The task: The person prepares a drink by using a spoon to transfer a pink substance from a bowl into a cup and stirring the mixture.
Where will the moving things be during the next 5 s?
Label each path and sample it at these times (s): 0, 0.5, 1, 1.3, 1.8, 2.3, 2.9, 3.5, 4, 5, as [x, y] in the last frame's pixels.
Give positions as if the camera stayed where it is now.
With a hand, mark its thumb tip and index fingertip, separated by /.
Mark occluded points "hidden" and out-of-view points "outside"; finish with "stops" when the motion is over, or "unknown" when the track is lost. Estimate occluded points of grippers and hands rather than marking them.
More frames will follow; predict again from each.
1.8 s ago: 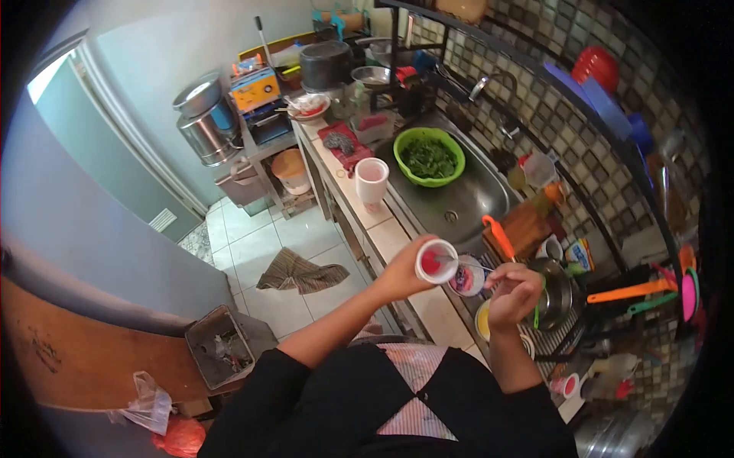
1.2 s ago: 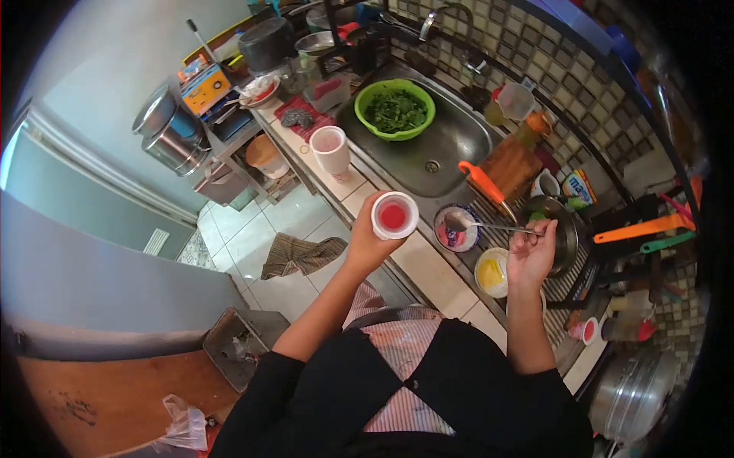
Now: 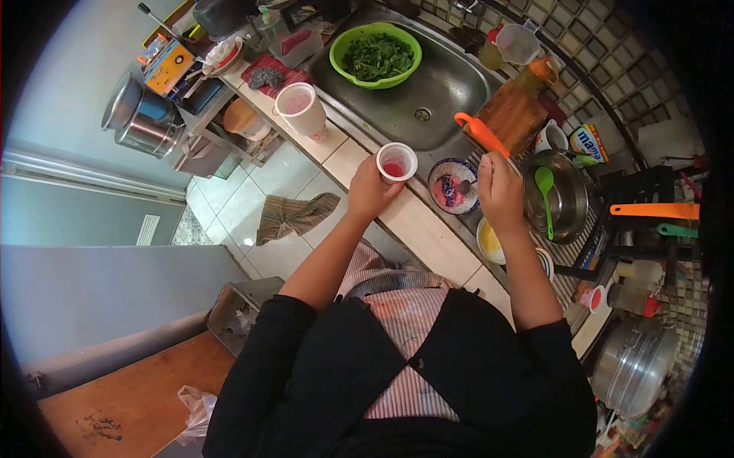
small white plastic cup: [396, 163] [396, 163] [396, 164] [396, 164] [395, 165] [395, 164] [396, 164] [396, 170] [388, 166] [372, 178]
long metal spoon: [475, 183] [472, 184] [471, 179] [469, 182] [476, 181] [473, 185] [480, 177] [403, 161] [394, 164] [380, 186]
left hand: [401, 182]/[385, 155] [400, 184]/[384, 157] [399, 182]/[385, 158] [400, 182]/[385, 158] [400, 183]/[385, 159] [400, 183]/[385, 159] [400, 183]/[384, 158] [399, 188]/[388, 158] [399, 184]/[387, 160] [388, 191]/[382, 176]
right hand: [483, 162]/[485, 162] [475, 165]/[478, 165] [472, 163]/[475, 166] [467, 170]/[470, 172] [486, 175]/[484, 174] [478, 180]/[480, 177] [516, 169]/[503, 173] [403, 146]/[401, 152] [389, 125]/[389, 133] [389, 170]/[390, 170]

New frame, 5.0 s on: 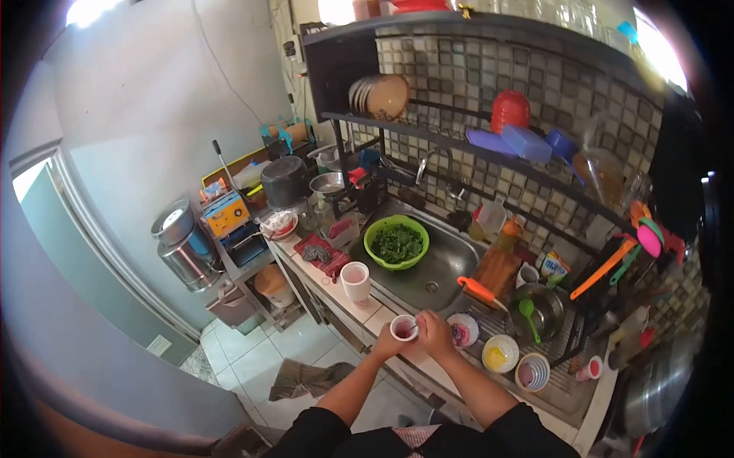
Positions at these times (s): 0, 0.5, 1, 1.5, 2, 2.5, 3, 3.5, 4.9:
small white plastic cup: [404, 329] [422, 350] [446, 350] [437, 330] [428, 318] [452, 324] [453, 323] [481, 318] [498, 313]
long metal spoon: [414, 327] [433, 347] [467, 339] [445, 325] [443, 316] [509, 305] [545, 329] [537, 331] [534, 318]
left hand: [415, 336]/[410, 327] [436, 357]/[420, 338] [461, 358]/[444, 333] [452, 339]/[437, 315] [440, 328]/[429, 302] [461, 336]/[456, 308] [465, 336]/[450, 311] [487, 335]/[484, 311] [504, 324]/[497, 304]
right hand: [420, 316]/[419, 318] [436, 331]/[434, 339] [476, 325]/[469, 330] [455, 321]/[452, 323] [466, 335]/[460, 330] [556, 299]/[543, 301] [562, 333]/[555, 333] [555, 340]/[551, 339] [559, 333]/[552, 331]

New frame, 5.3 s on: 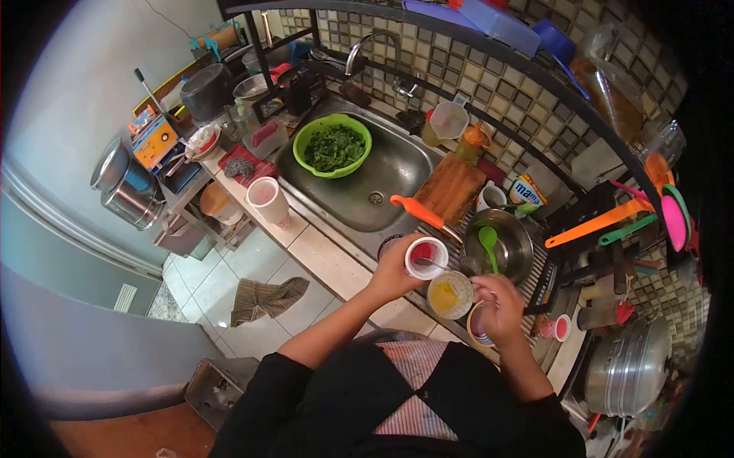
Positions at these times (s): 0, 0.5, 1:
small white plastic cup: [425, 258] [350, 257] [334, 250]
long metal spoon: [448, 270] [358, 249] [330, 237]
left hand: [431, 274]/[426, 240] [366, 266]/[346, 241] [350, 258]/[328, 237]
right hand: [486, 285]/[481, 278] [360, 249]/[359, 243] [328, 219]/[321, 216]

